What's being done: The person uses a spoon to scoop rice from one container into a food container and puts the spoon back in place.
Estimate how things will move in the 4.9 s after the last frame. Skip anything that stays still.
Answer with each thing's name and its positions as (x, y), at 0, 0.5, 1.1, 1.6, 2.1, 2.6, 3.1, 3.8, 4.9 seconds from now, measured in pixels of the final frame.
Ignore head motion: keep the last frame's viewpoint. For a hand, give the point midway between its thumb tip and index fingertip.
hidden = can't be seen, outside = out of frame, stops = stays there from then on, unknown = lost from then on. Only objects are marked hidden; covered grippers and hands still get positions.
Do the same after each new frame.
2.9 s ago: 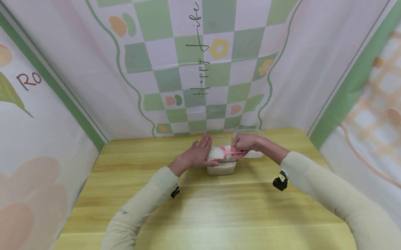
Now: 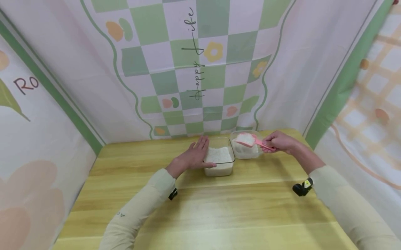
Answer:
pink plastic scoop: (251, 140) (251, 140) (252, 142) (255, 143) (258, 143) (259, 143) (259, 140) (235, 141) (213, 148)
right hand: (271, 145) (270, 144) (270, 146) (274, 145) (277, 146) (279, 145) (282, 142) (259, 142) (229, 147)

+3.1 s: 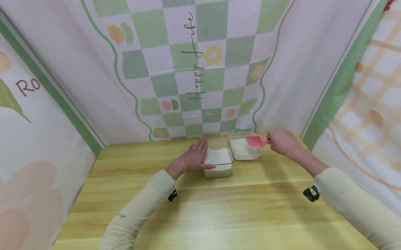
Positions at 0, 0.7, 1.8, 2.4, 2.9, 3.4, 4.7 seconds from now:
pink plastic scoop: (257, 142) (234, 142) (212, 149) (214, 152) (217, 155) (218, 155) (225, 149)
right hand: (280, 143) (257, 143) (228, 149) (228, 152) (233, 151) (237, 153) (246, 152)

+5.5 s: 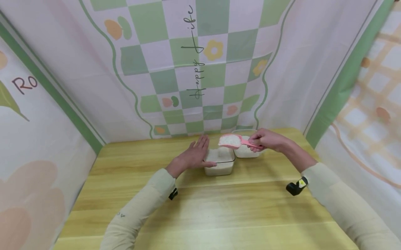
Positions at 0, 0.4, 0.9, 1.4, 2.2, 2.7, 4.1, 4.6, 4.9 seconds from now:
pink plastic scoop: (236, 142) (242, 140) (251, 139) (256, 138) stops
right hand: (258, 145) (265, 145) (273, 142) (277, 142) stops

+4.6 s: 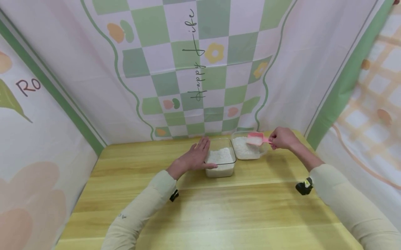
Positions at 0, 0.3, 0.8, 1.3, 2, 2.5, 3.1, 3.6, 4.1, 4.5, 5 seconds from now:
pink plastic scoop: (258, 139) (258, 138) (257, 138) (256, 139) (251, 140) (246, 140) (235, 142) (227, 146) (223, 157) (222, 158) (219, 157)
right hand: (278, 142) (278, 141) (277, 140) (278, 142) (272, 142) (268, 144) (257, 145) (251, 146) (238, 151) (238, 154) (234, 156)

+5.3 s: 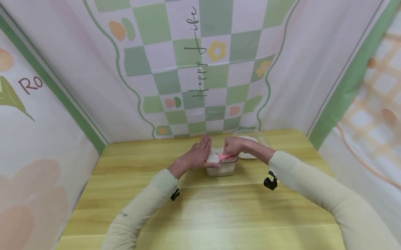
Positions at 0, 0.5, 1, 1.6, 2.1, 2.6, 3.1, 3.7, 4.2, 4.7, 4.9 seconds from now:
pink plastic scoop: (221, 156) (223, 154) (225, 152) (229, 149) (233, 146) (239, 144) (245, 143) (254, 142) stops
right hand: (236, 156) (242, 154) (245, 154) (250, 153) (256, 150) (261, 148) (267, 148) (274, 147) (277, 146) stops

